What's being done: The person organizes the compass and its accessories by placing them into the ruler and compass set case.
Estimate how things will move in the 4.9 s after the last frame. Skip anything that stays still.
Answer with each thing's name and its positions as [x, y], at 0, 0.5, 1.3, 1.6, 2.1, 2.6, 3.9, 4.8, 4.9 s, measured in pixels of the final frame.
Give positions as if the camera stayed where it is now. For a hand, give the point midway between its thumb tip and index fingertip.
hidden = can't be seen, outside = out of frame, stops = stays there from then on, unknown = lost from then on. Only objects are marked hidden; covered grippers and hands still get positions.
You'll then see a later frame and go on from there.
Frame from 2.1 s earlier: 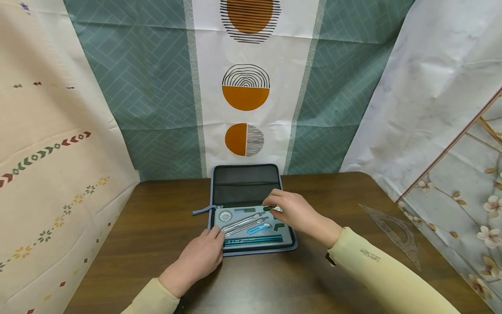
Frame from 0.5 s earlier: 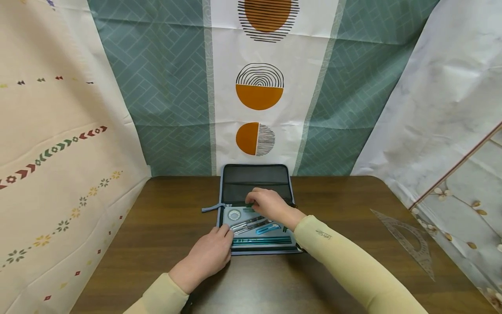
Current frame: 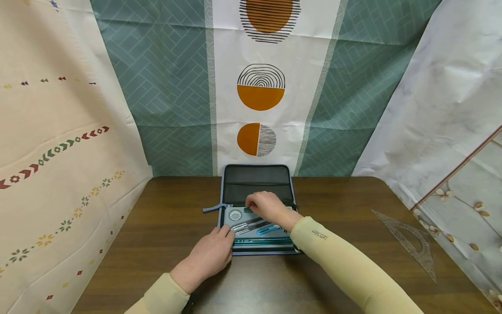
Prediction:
left hand: [228, 244] [228, 244] [228, 244] [228, 244] [229, 243] [228, 244] [230, 246] [222, 212] [221, 206]
right hand: [246, 208] [247, 210] [246, 210] [249, 209] [263, 211] [278, 218] [298, 242] stops

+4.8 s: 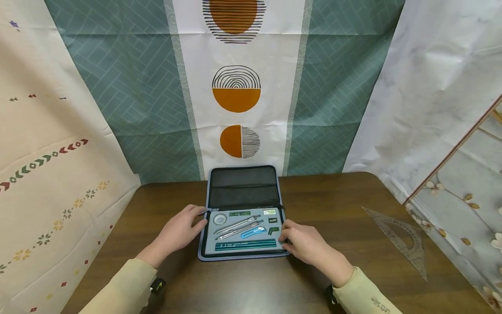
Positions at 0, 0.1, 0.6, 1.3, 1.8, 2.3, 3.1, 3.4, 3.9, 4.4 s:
left hand: [203, 216] [202, 210] [202, 192] [204, 189] [205, 189] [204, 188] [200, 188] stops

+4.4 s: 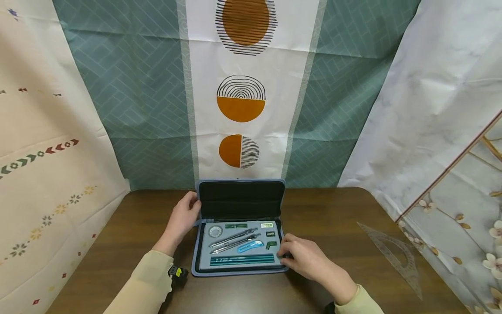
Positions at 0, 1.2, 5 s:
right hand: [277, 263] [334, 243] unknown

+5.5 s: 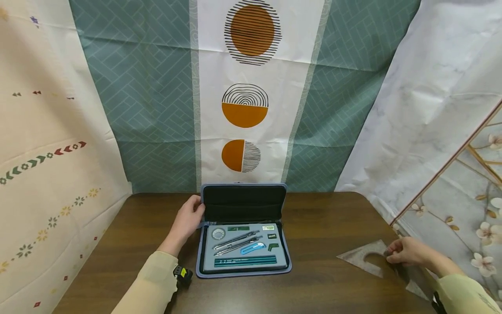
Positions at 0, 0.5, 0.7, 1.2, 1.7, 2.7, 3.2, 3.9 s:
clear plastic triangle ruler: hidden [376, 261] [368, 253] [327, 224] [291, 208] [253, 195] [245, 193] [248, 194]

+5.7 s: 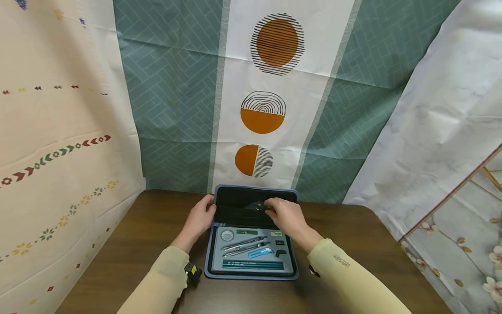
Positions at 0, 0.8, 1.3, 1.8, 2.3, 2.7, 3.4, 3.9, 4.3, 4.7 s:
blue zippered compass set case: [253, 237] [255, 241] [258, 246] [260, 247] [261, 247] [259, 248] stops
left hand: [213, 204] [210, 198] [216, 212] [234, 241] [251, 262] [256, 271] [255, 268] stops
right hand: [263, 211] [291, 239] [305, 243] [306, 243] [302, 236] [295, 232] stops

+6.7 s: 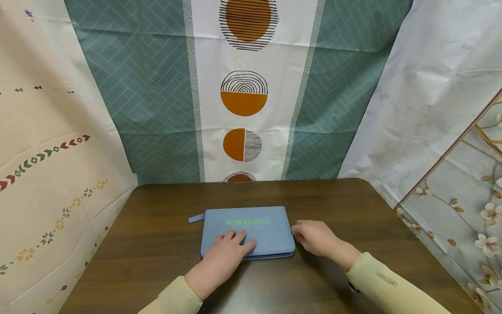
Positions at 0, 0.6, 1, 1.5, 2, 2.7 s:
left hand: [245, 249] [244, 249] [244, 249] [245, 248] [252, 257] [258, 278]
right hand: [297, 239] [300, 256] [292, 262] [283, 263] [286, 255] [287, 231]

